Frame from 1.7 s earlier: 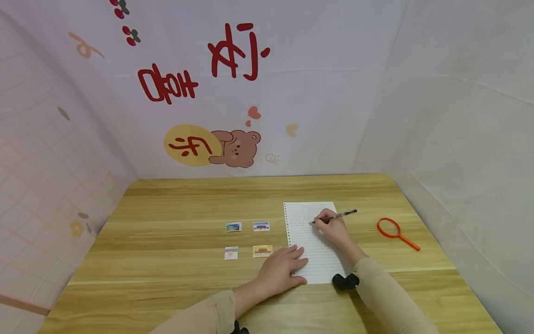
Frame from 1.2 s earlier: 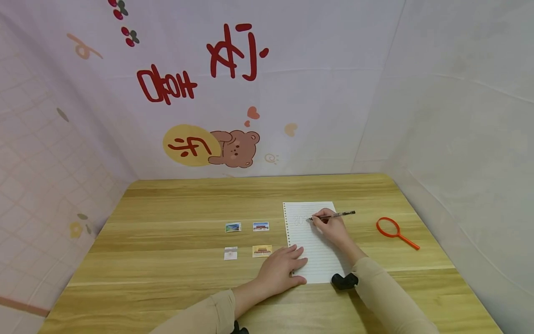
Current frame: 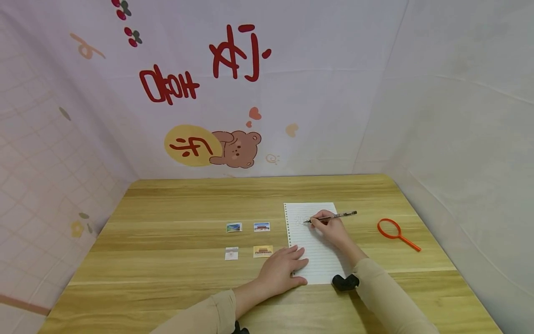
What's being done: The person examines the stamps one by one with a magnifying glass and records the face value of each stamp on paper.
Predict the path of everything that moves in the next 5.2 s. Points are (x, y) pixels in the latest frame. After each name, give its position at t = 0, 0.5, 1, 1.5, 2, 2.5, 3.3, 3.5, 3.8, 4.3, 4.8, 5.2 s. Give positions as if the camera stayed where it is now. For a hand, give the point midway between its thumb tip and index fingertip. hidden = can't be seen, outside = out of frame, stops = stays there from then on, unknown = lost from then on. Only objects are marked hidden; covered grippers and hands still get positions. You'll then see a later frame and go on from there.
black pen: (331, 217) (334, 218) (336, 224) (337, 232) (347, 233) (360, 238) (367, 245) stops
right hand: (312, 221) (315, 215) (322, 217) (326, 215) (337, 215) (350, 221) (357, 229) (357, 231) (357, 232) (357, 231) (375, 225) (400, 226)

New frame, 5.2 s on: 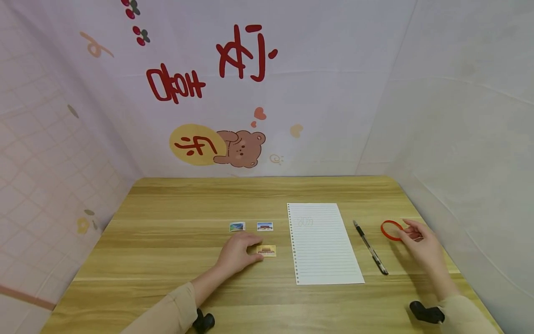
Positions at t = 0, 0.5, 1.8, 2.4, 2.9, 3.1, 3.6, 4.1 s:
orange magnifying glass: (400, 237) (400, 237) (403, 237) (402, 230) (358, 227) (339, 232) (299, 240) (280, 247)
right hand: (404, 228) (416, 235) (413, 242) (413, 237) (369, 234) (349, 237) (308, 245) (289, 249)

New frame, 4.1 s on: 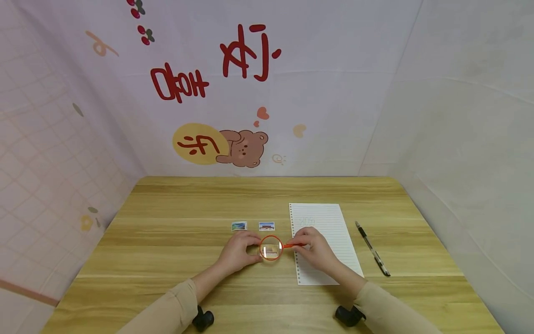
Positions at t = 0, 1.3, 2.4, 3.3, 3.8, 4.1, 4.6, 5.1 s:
orange magnifying glass: (282, 247) (286, 246) (326, 235) (395, 232) (401, 237) stops
right hand: (290, 249) (293, 249) (335, 239) (404, 239) (410, 243) stops

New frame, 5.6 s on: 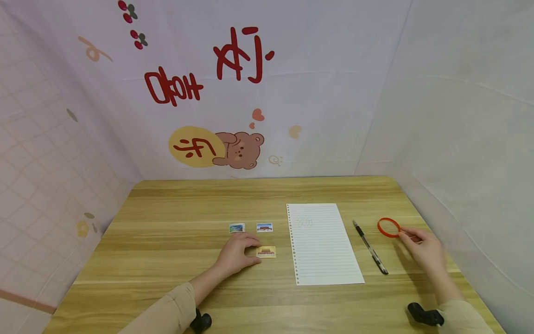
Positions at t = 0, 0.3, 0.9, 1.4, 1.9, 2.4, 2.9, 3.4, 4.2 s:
black pen: (370, 248) (370, 248) (370, 248) (370, 247) (370, 247) (367, 241) (365, 240) (362, 237) (365, 220)
left hand: (261, 255) (261, 255) (276, 250) (303, 256) (309, 266) (310, 271) unknown
right hand: (403, 233) (386, 232) (368, 234) (362, 233) (362, 234) (363, 232) (356, 226) (354, 222) (347, 216)

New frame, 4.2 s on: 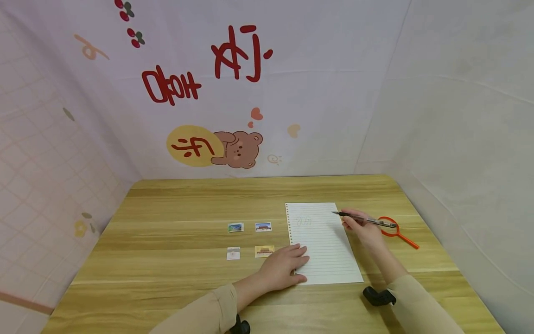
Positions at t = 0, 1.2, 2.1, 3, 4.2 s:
black pen: (364, 219) (346, 215) (351, 218) stops
right hand: (345, 216) (329, 217) (333, 222) stops

